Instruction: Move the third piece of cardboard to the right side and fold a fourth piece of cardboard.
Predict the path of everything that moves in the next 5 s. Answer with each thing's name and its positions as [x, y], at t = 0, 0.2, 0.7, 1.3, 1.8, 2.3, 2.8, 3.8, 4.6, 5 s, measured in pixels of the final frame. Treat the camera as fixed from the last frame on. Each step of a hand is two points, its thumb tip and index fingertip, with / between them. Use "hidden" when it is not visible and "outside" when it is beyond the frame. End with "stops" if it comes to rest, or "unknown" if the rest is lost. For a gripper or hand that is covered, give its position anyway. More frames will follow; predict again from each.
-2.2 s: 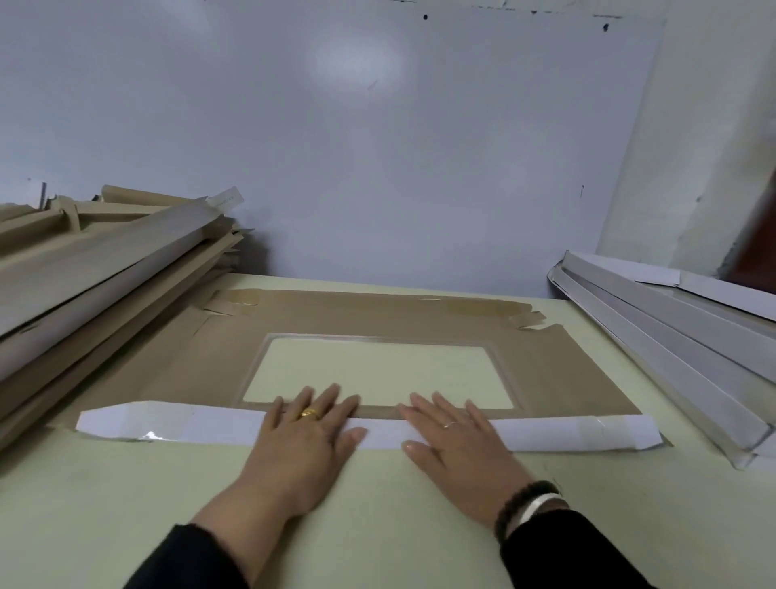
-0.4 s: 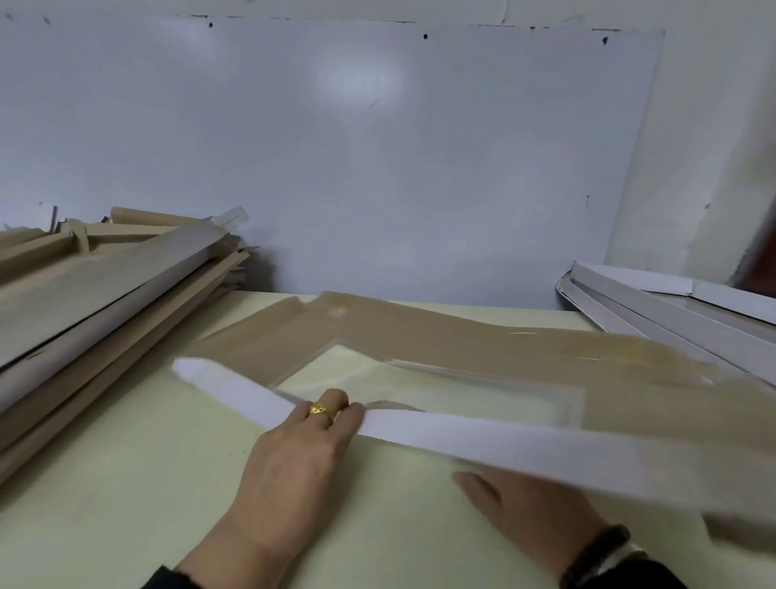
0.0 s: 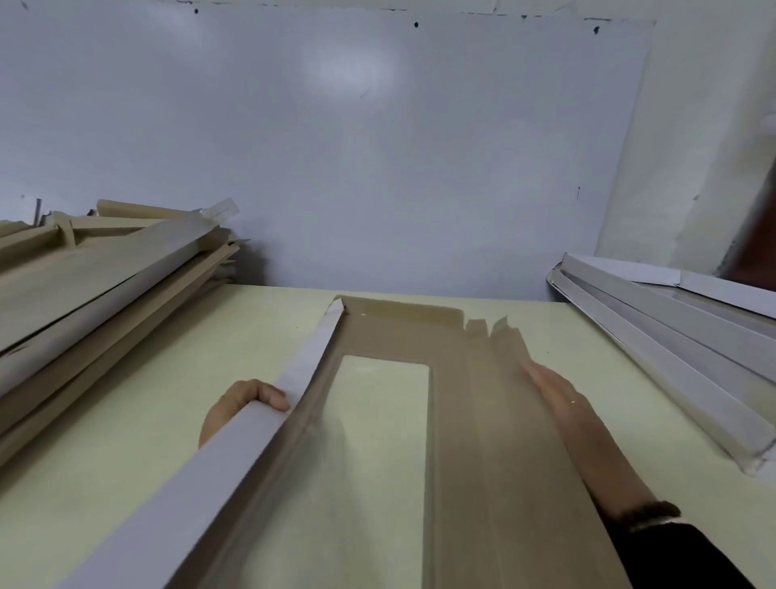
brown and white cardboard box blank with window: [374, 430] [354, 450] [400, 365] [399, 368] [396, 370] [377, 378] [371, 379] [370, 379] [379, 384] [377, 386]

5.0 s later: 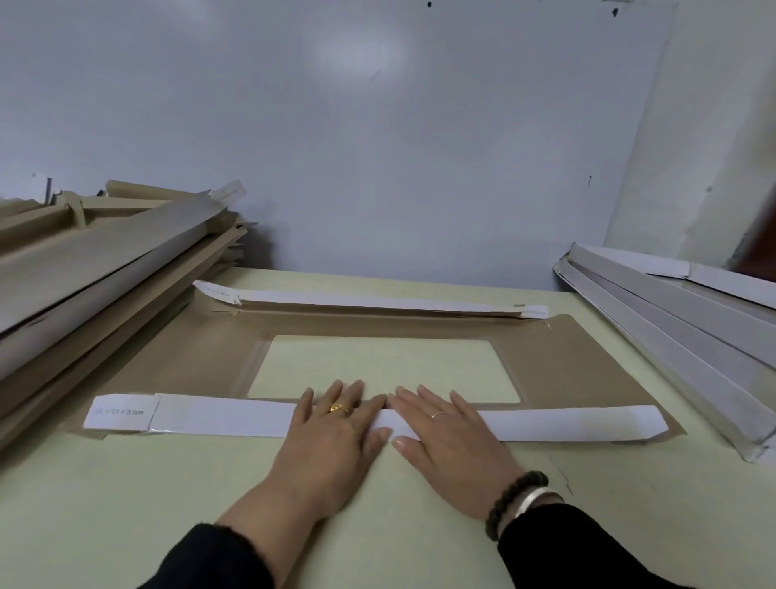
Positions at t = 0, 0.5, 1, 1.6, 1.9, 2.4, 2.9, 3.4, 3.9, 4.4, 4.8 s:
brown and white cardboard box blank with window: [383, 368] [383, 368] [399, 359] [391, 345] [371, 341] [405, 342] [406, 342] [407, 343] [393, 346] [396, 352] [392, 346]
left hand: [386, 413]/[383, 374] [259, 395]/[250, 366] [239, 398]/[221, 360] [366, 446]/[391, 409] [313, 411]/[361, 389] [286, 375]/[324, 354] [370, 521]/[397, 487] [344, 451]/[327, 495] [329, 474]/[359, 476] [399, 532]/[396, 502] [361, 457]/[370, 435]
right hand: [392, 427]/[384, 381] [524, 412]/[510, 380] [564, 429]/[590, 438] [405, 521]/[398, 420] [514, 496]/[452, 457] [447, 550]/[402, 499] [451, 547]/[418, 476] [480, 440]/[537, 468] [476, 488]/[484, 471] [451, 519]/[432, 439] [471, 453]/[471, 474]

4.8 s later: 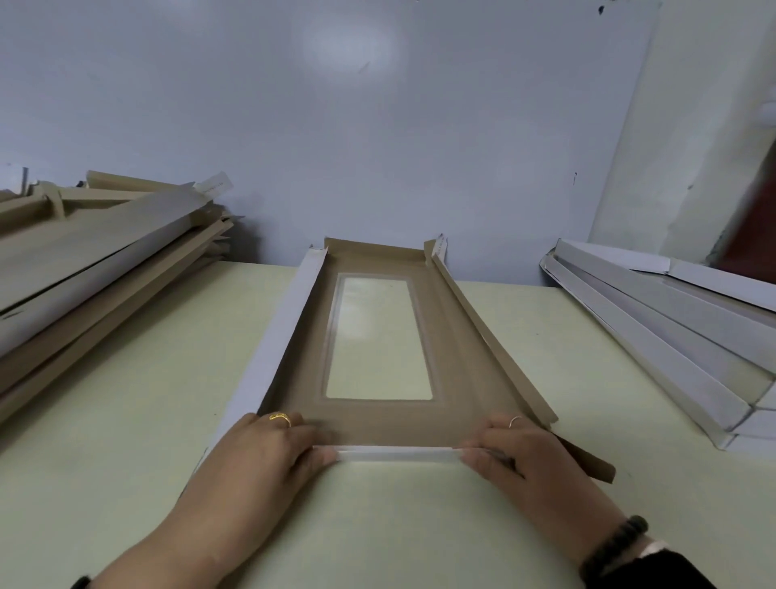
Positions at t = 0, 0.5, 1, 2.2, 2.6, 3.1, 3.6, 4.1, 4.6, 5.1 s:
left hand: [345, 446]/[355, 426] [387, 466]/[358, 374] [364, 431]/[342, 375] [299, 367]/[312, 378] [199, 463]/[249, 444] [275, 433]/[278, 460] [281, 422]/[304, 440] [244, 425]/[250, 469] [275, 441]/[267, 461] [267, 438]/[280, 459]
right hand: [454, 442]/[455, 463] [457, 449]/[454, 449] [408, 430]/[399, 382] [398, 519]/[412, 476] [392, 514]/[402, 499] [373, 504]/[409, 514] [554, 467]/[514, 448] [544, 433]/[516, 437] [507, 448]/[505, 450] [520, 503]/[474, 438]

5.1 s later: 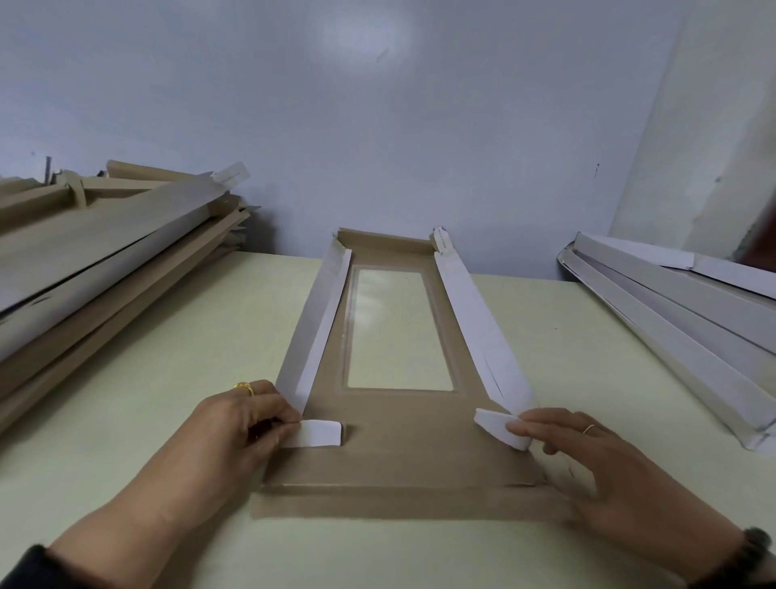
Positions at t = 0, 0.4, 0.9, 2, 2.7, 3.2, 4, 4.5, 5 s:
left hand: [288, 426]/[303, 447] [298, 458]/[310, 437] [299, 403]/[294, 409] [435, 426]/[431, 422] [433, 429]/[423, 424] [433, 442]/[404, 447] [326, 435]/[308, 431] [339, 438]/[302, 431] [335, 432]/[288, 434]
right hand: [542, 497]/[495, 432] [516, 429]/[513, 435] [509, 426]/[500, 410] [475, 390]/[445, 406] [454, 400]/[485, 432] [441, 447]/[458, 451] [492, 420]/[527, 434] [484, 418]/[527, 435] [484, 421]/[526, 438]

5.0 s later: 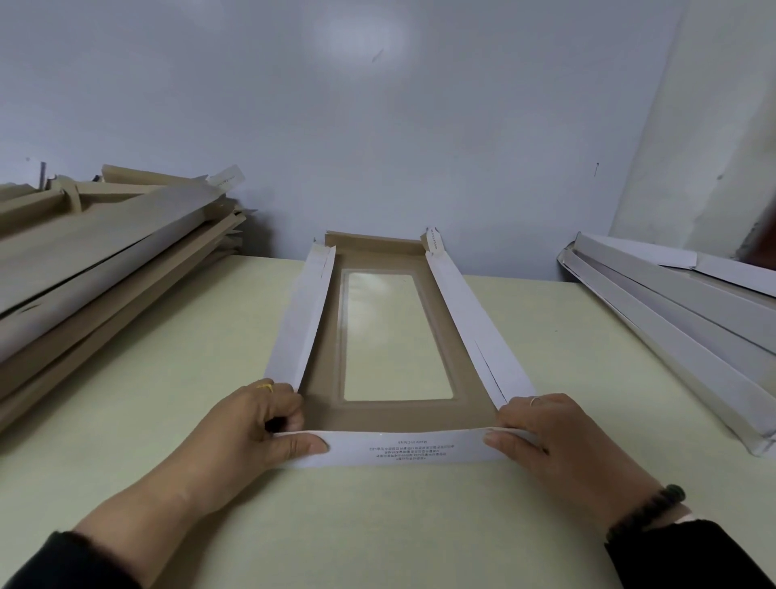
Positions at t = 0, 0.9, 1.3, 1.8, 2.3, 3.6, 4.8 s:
brown and white cardboard box blank with window: [389, 336] [376, 339] [369, 345] [407, 347] [385, 339] [378, 328] [372, 328]
left hand: [328, 441]/[280, 443] [340, 453]/[370, 444] [374, 500]/[338, 527] [186, 397]/[229, 404] [403, 436]/[431, 412] [332, 480]/[360, 465] [362, 439]/[362, 414]
right hand: [482, 428]/[525, 445] [449, 467]/[438, 470] [404, 435]/[396, 439] [563, 393]/[587, 413] [395, 442]/[413, 440] [471, 474]/[439, 441] [429, 441]/[424, 419]

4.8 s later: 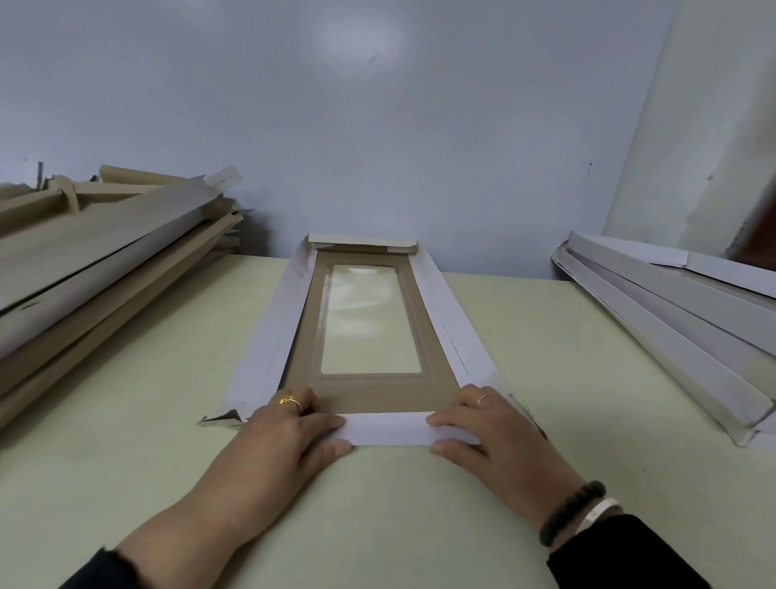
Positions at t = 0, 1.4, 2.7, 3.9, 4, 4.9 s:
left hand: [357, 432]/[358, 409] [353, 412]/[359, 405] [264, 410]/[318, 408] [255, 420]/[270, 435] [245, 421]/[281, 411] [266, 404]/[257, 400]
right hand: [424, 434]/[419, 414] [404, 424]/[433, 422] [537, 428]/[496, 416] [509, 497]/[471, 428] [513, 483]/[475, 430] [475, 412]/[476, 396]

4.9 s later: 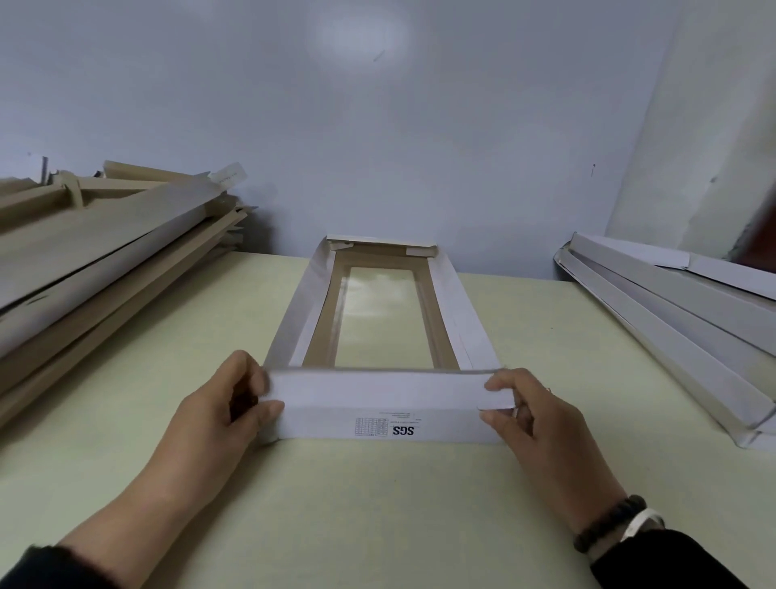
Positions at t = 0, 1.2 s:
brown and white cardboard box blank with window: [383, 328] [369, 337]
left hand: [272, 401]/[264, 397] [394, 472]/[373, 480]
right hand: [479, 411]/[480, 394] [418, 478]/[415, 441]

